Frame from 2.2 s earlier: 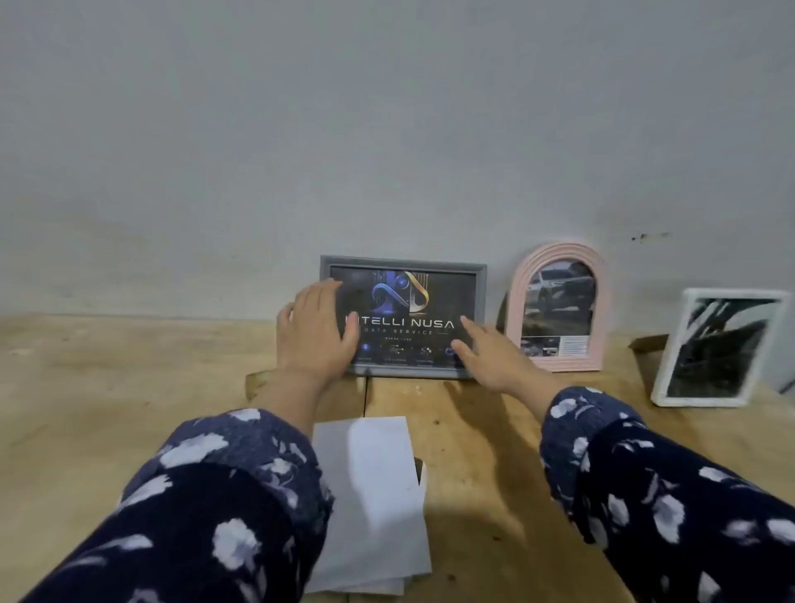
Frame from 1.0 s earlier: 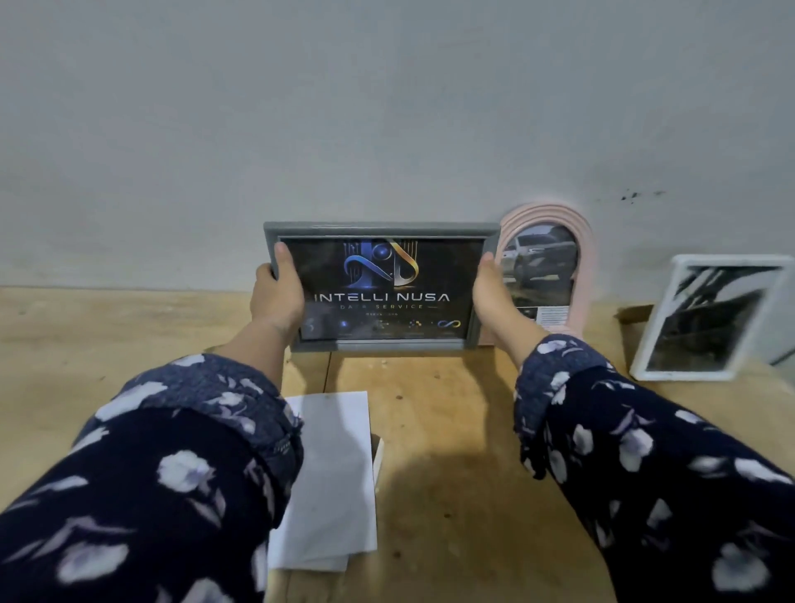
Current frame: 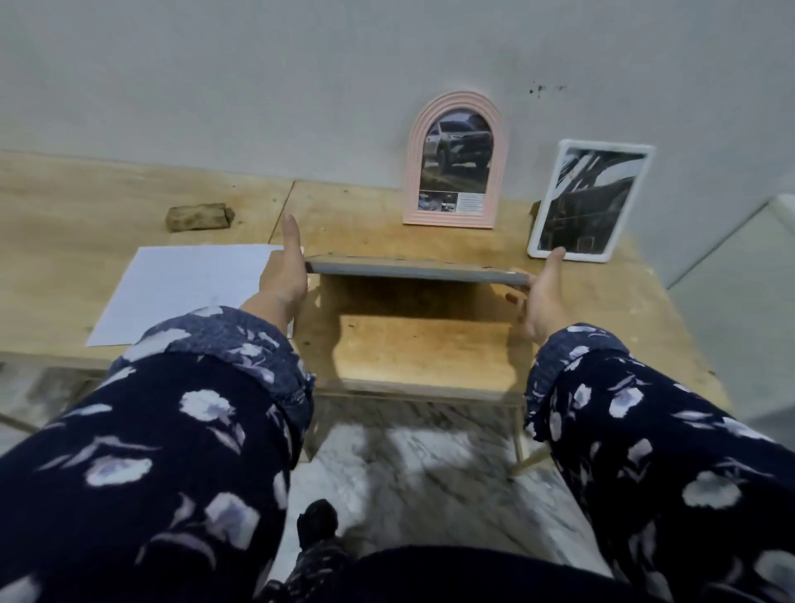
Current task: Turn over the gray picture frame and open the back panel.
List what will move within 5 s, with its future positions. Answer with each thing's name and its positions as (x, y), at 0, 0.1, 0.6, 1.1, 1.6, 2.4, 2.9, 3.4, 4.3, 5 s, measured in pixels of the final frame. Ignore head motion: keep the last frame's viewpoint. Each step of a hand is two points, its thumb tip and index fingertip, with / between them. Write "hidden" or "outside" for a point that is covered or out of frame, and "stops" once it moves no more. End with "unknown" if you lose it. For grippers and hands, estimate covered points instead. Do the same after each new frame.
gray picture frame: (416, 269) (419, 287) (410, 316) (403, 315) stops
brown speckled back panel: (416, 259) (412, 274) (410, 314) stops
left hand: (286, 212)/(297, 247) (294, 227)/(296, 259) (345, 294)/(309, 310) (460, 342)/(438, 308) (478, 352)/(448, 314) (478, 347)/(464, 311) (485, 338)/(473, 313) (493, 342)/(481, 311) (434, 359)/(426, 319) (433, 364)/(423, 318)
right hand: (561, 247)/(515, 270) (561, 257)/(505, 281) (508, 305)/(487, 337) (506, 355)/(501, 336) (509, 361)/(498, 342) (513, 363)/(504, 338) (513, 365)/(502, 339) (507, 338)/(492, 319) (478, 350)/(473, 316) (449, 359)/(433, 324)

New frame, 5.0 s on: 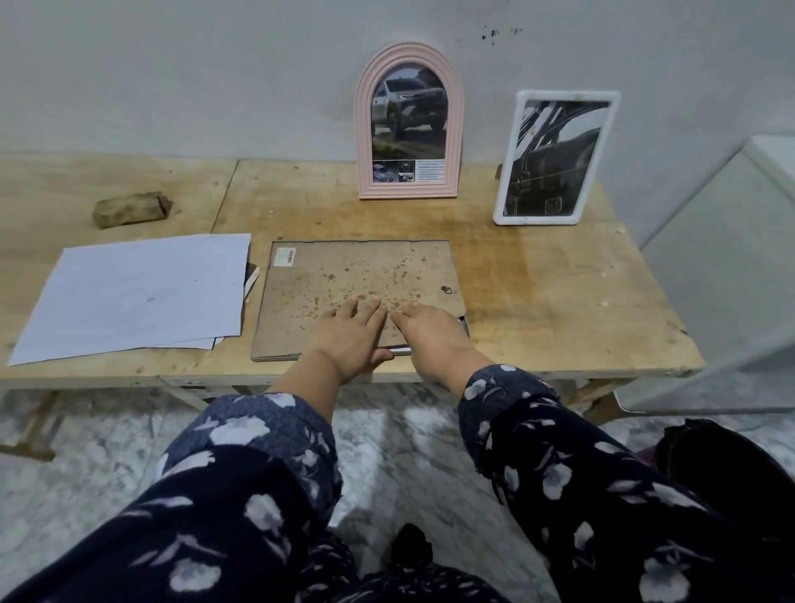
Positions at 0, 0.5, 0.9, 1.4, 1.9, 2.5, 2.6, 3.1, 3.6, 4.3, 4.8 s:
brown speckled back panel: (361, 296) (362, 283) (361, 280) (361, 283) (376, 238) (543, 252) (573, 262) (584, 287) (580, 297) stops
left hand: (395, 348)/(383, 299) (387, 329)/(383, 279) (316, 314)/(344, 268) (328, 316)/(344, 276) (355, 247)/(368, 220) (530, 274)/(532, 244) (560, 283)/(560, 253) (576, 339)/(572, 290) (552, 350)/(565, 305) (554, 346)/(554, 308) (457, 319)/(451, 318)
right hand: (412, 341)/(393, 305) (407, 312)/(395, 296) (417, 310)/(397, 294) (432, 317)/(397, 277) (445, 263)/(403, 230) (602, 305)/(577, 248) (639, 314)/(611, 256) (657, 333)/(612, 290) (648, 350)/(605, 301) (635, 353)/(606, 305) (540, 327)/(505, 293)

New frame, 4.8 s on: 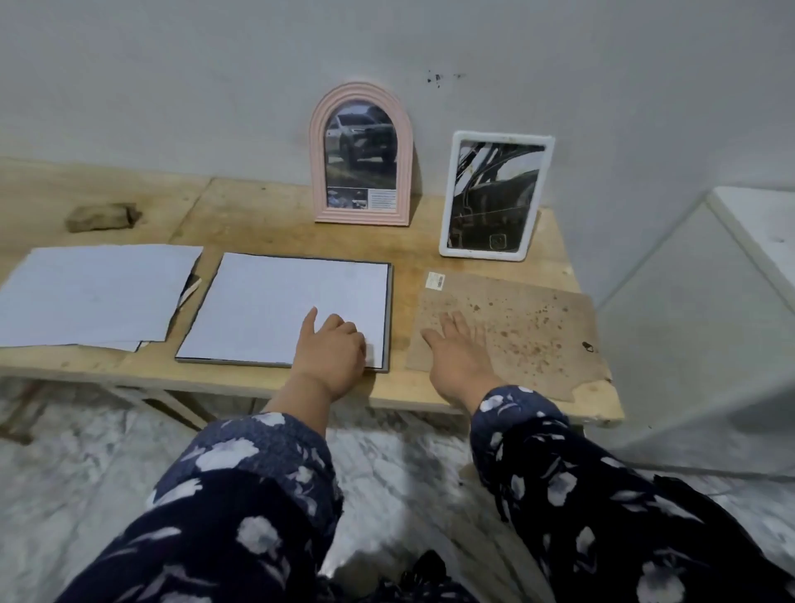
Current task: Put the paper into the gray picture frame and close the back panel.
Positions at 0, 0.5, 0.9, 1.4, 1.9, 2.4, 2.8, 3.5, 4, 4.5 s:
white-backed sheet with Intelli Nusa print: (291, 308) (291, 308) (288, 305) (291, 307) (289, 282) (161, 263) outside outside outside outside
left hand: (363, 344)/(364, 343) (207, 327)/(211, 319) (216, 315)/(206, 303) (223, 323)/(210, 304) (222, 307)/(205, 276) (40, 292)/(52, 279) outside outside outside (12, 266)/outside
right hand: (448, 359)/(423, 323) (334, 330)/(355, 297) (333, 330)/(364, 294) (344, 318)/(368, 283) (357, 280)/(351, 264) (243, 244)/(235, 222) (84, 211)/(78, 201) outside outside (121, 249)/(128, 237)

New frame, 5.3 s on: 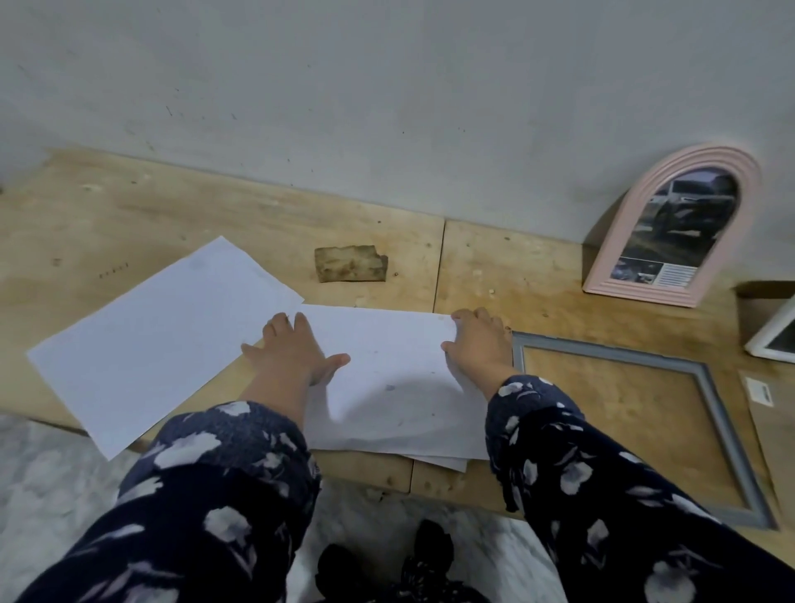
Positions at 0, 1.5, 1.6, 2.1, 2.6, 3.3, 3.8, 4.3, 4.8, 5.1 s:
brown speckled back panel: (773, 435) (773, 435) (773, 435) (773, 435) (773, 435) (773, 435) (773, 435) outside outside outside
white paper sheet with blue specks: (391, 379) (542, 297) (571, 314) (649, 385) (623, 414) (616, 412) (585, 402) stops
left hand: (346, 353)/(297, 318) (437, 271)/(438, 247) (473, 290)/(473, 265) (593, 368)/(572, 330) (588, 412)/(561, 369) (592, 403)/(568, 369) (774, 435)/(749, 396) outside/(782, 419) outside/(778, 408) outside/(789, 382)
right hand: (448, 338)/(454, 315) (659, 261)/(679, 219) (690, 278)/(709, 236) (774, 361)/(785, 325) (723, 395)/(719, 361) (715, 444)/(715, 406) outside outside outside outside

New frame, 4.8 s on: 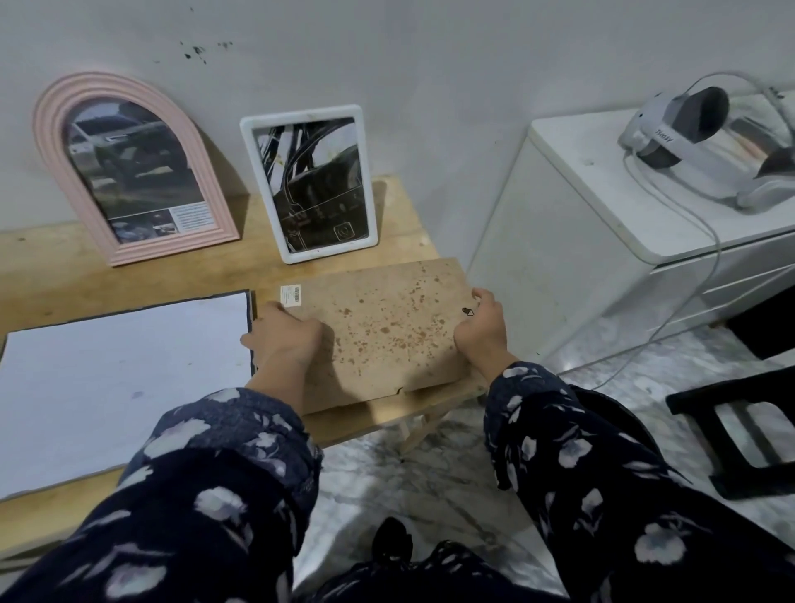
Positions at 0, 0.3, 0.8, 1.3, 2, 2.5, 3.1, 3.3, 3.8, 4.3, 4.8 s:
brown speckled back panel: (379, 334) (349, 329) (103, 397) outside (4, 419) outside (5, 422) (7, 424) (2, 430) outside outside
left hand: (310, 322)/(282, 309) (279, 305)/(250, 286) (72, 364)/(31, 335) (22, 399)/outside (59, 416)/(9, 379) (63, 426)/(7, 386) (69, 427)/(7, 386) (72, 422)/(11, 387) (65, 425)/(15, 384) (32, 462)/(1, 391) (43, 456)/(27, 365)
right hand: (465, 323)/(473, 292) (447, 318)/(458, 285) (287, 338)/(301, 293) (190, 369)/(233, 329) (191, 373)/(230, 333) (172, 399)/(219, 338) (176, 425)/(210, 346) (193, 437)/(204, 354) (190, 423)/(180, 362) (62, 471)/(94, 383) (152, 400)/(155, 358)

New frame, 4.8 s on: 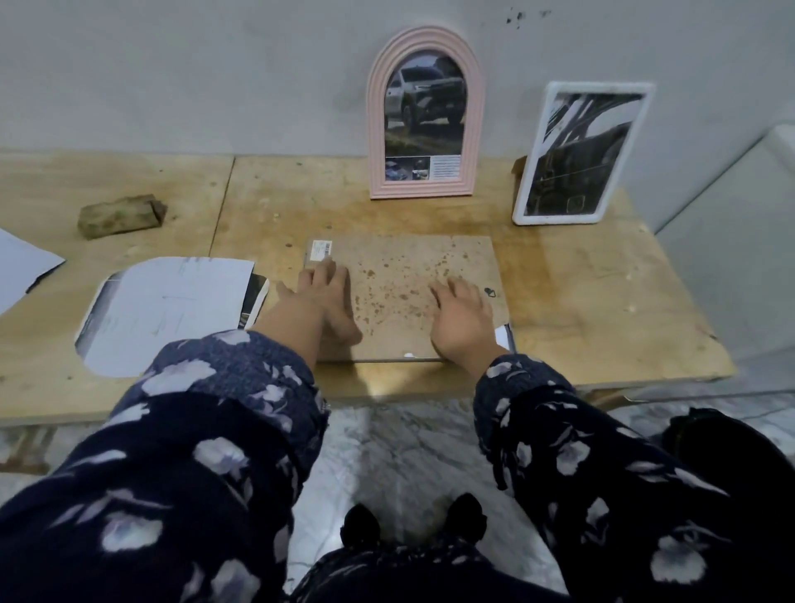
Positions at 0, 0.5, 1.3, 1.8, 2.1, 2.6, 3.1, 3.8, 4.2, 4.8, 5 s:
left hand: (355, 334)/(342, 261) (480, 327)/(466, 273) (474, 329)/(465, 284) (464, 301)/(457, 226) (461, 303)/(461, 239) (456, 298)/(449, 227) (443, 294)/(430, 229) (461, 274)/(438, 234) (457, 274)/(442, 236) (451, 277)/(440, 238) (451, 277)/(439, 236)
right hand: (437, 311)/(435, 278) (505, 338)/(512, 291) (521, 311)/(502, 297) (506, 291)/(500, 250) (511, 295)/(494, 252) (496, 272)/(489, 237) (471, 322)/(471, 252) (470, 358)/(481, 283) (475, 361)/(481, 286) (495, 284)/(482, 246) (474, 270)/(471, 236)

